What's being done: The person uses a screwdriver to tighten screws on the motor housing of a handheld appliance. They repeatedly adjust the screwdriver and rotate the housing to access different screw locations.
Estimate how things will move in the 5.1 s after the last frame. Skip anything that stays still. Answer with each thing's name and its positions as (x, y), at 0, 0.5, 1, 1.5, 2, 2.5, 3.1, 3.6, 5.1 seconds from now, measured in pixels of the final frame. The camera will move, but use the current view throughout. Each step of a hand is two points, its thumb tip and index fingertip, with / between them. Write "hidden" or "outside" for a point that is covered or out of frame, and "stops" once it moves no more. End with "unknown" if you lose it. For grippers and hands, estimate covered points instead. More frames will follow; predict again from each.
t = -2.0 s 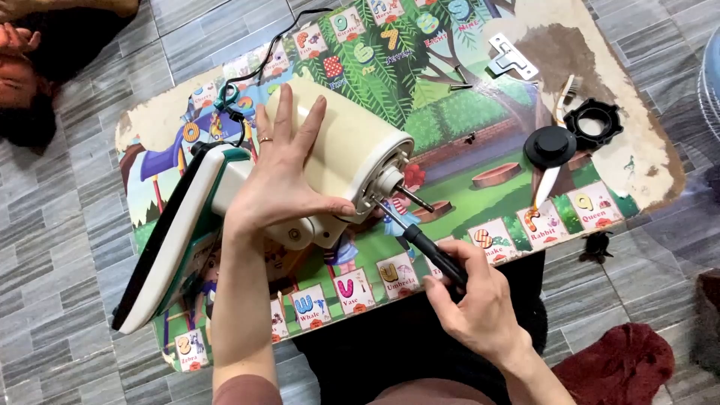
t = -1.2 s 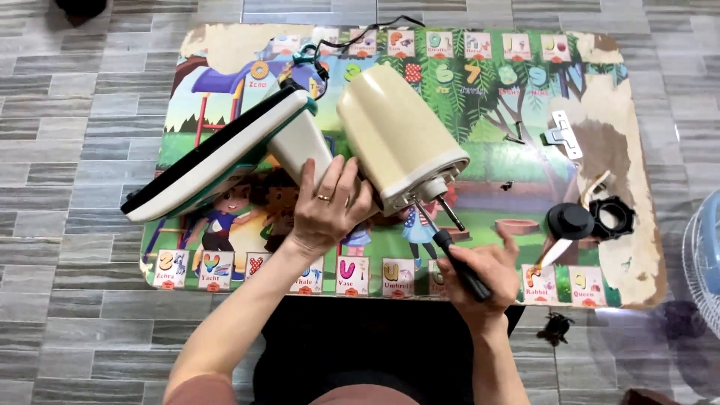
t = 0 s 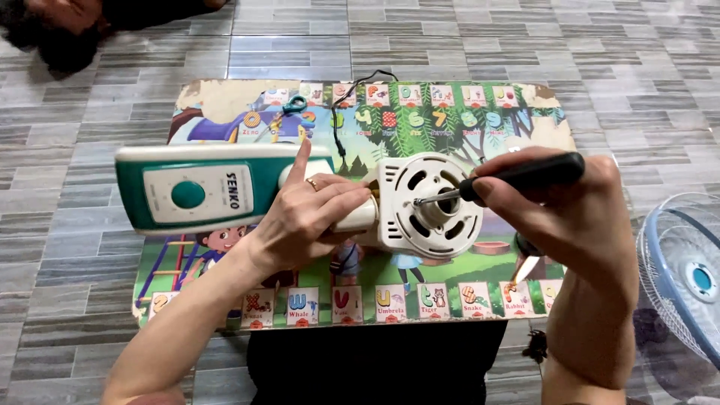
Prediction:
black-handled screwdriver: (501, 181) (457, 165) (458, 169) (459, 164) (462, 161) (487, 150) (566, 186) (600, 219) (474, 208)
left hand: (363, 229)/(365, 195) (367, 230)/(363, 188) (403, 227)/(406, 181) (421, 198)/(420, 190) (412, 195)/(416, 171) (414, 214)/(425, 189) (410, 216)/(416, 179) (389, 289)/(413, 193) (399, 258)/(389, 139)
right hand: (480, 184)/(479, 178) (442, 188)/(434, 178) (440, 197)/(432, 180) (438, 190)/(445, 166) (467, 173)/(471, 149) (484, 149)/(499, 127) (536, 181)/(537, 174) outside/(661, 203) (447, 266)/(444, 157)

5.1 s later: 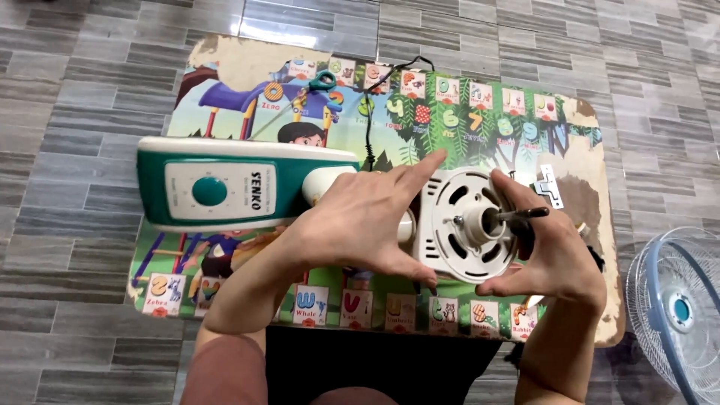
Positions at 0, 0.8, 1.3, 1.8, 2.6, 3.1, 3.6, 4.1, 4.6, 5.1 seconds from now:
white and teal fan body with motor housing: (323, 186) (342, 180) (355, 175) (331, 187) (340, 185) (342, 188) (340, 195) stops
black-handled screwdriver: (524, 236) (519, 224) (596, 287) (633, 299) (568, 207) (554, 211) (542, 209) (526, 206) (534, 222) (531, 231)
left hand: (439, 281)/(444, 145) (448, 277)/(446, 170) (444, 274)/(448, 170) (444, 281)/(452, 196) (441, 280)/(452, 204) stops
right hand: (484, 293)/(498, 173) (479, 290)/(494, 169) (527, 272)/(544, 231) outside/(691, 292) (629, 179)/(610, 172) (565, 197)/(580, 168) (540, 222)/(568, 190) (519, 202)/(539, 188) (534, 209)/(604, 227) (539, 212)/(618, 238)

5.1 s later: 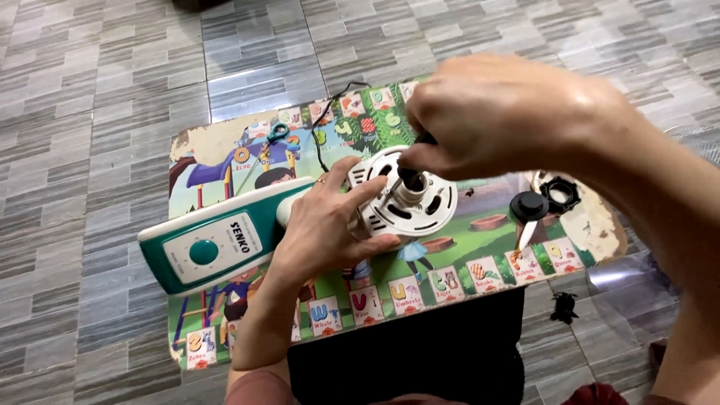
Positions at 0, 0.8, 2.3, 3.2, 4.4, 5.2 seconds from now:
black-handled screwdriver: (412, 169) (408, 164) (523, 141) (430, 152) (418, 142) (411, 141)
right hand: (413, 154)/(467, 148) (397, 152)/(455, 141) (536, 124)/(549, 97) (422, 154)/(436, 136) (436, 144)/(432, 127) (405, 144)/(415, 108)

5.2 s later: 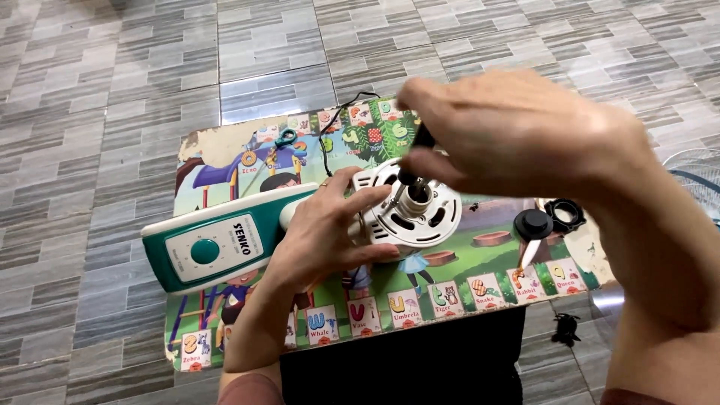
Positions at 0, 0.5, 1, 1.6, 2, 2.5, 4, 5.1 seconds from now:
white and teal fan body with motor housing: (291, 214) (294, 213) (297, 213) (296, 221) (300, 230) (292, 234) (285, 220) (287, 216)
black-handled screwdriver: (414, 158) (408, 161) (404, 160) (414, 158) (416, 164) (405, 183) (420, 154) (414, 144)
left hand: (397, 255)/(390, 191) (396, 254)/(390, 191) (394, 253)/(389, 190) (393, 233)/(390, 178) (401, 197)/(403, 191) (405, 203)/(394, 203) (369, 247)/(365, 162) (368, 244)/(366, 160)
right hand: (408, 160)/(420, 125) (406, 152)/(417, 133) (388, 141)/(385, 115) (396, 138)/(405, 116) (421, 151)/(404, 107) (416, 166)/(402, 141) (417, 147)/(427, 127) (427, 136)/(411, 114)

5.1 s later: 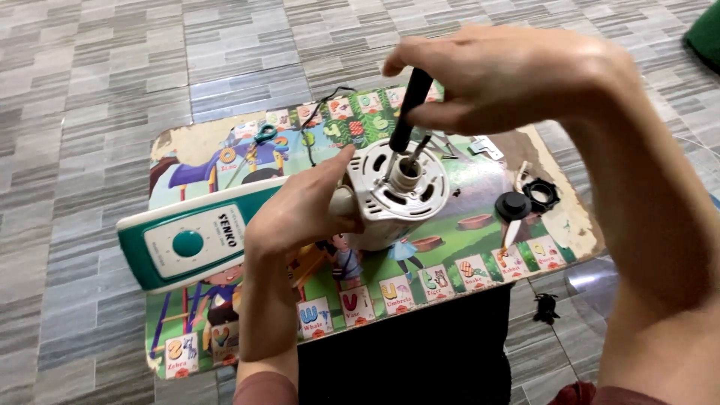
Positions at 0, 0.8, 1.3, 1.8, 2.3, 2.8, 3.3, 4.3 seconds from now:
right hand: (420, 111)/(402, 92) (402, 117)/(420, 125) (401, 108)/(410, 83) (416, 129)/(411, 115) (392, 114)/(395, 99) (400, 118)/(381, 95) (400, 118)/(400, 111) (403, 126)/(406, 111)

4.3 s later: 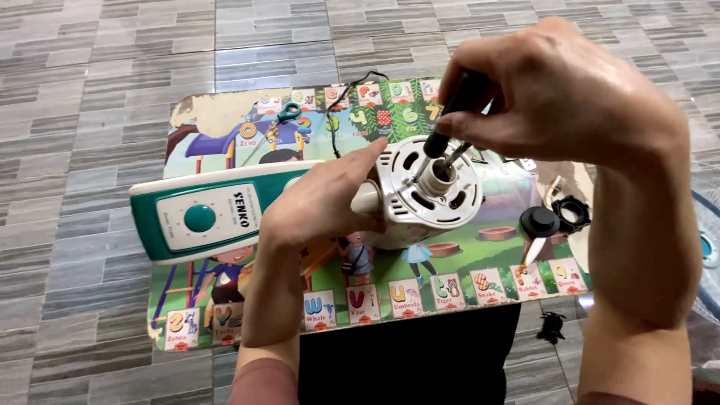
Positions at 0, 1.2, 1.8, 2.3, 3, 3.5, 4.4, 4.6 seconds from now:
white and teal fan body with motor housing: (289, 194) (303, 198) (311, 198) (306, 203) stops
black-handled screwdriver: (447, 126) (445, 125) (452, 125) (453, 134) (463, 149) (460, 143) (468, 147) (477, 153)
left hand: (376, 227)/(382, 138) (428, 180)/(420, 165) (431, 174)/(418, 178) (431, 180)/(419, 179) (432, 186)/(421, 176) (425, 186)/(421, 180) (422, 190)/(420, 180) (420, 192)/(420, 180)
right hand: (445, 126)/(451, 110) (426, 129)/(444, 97) (466, 119)/(441, 81) (456, 128)/(446, 115) (466, 141)/(439, 133) (455, 145)/(440, 137) (460, 151)/(446, 134) (477, 156)/(449, 122)

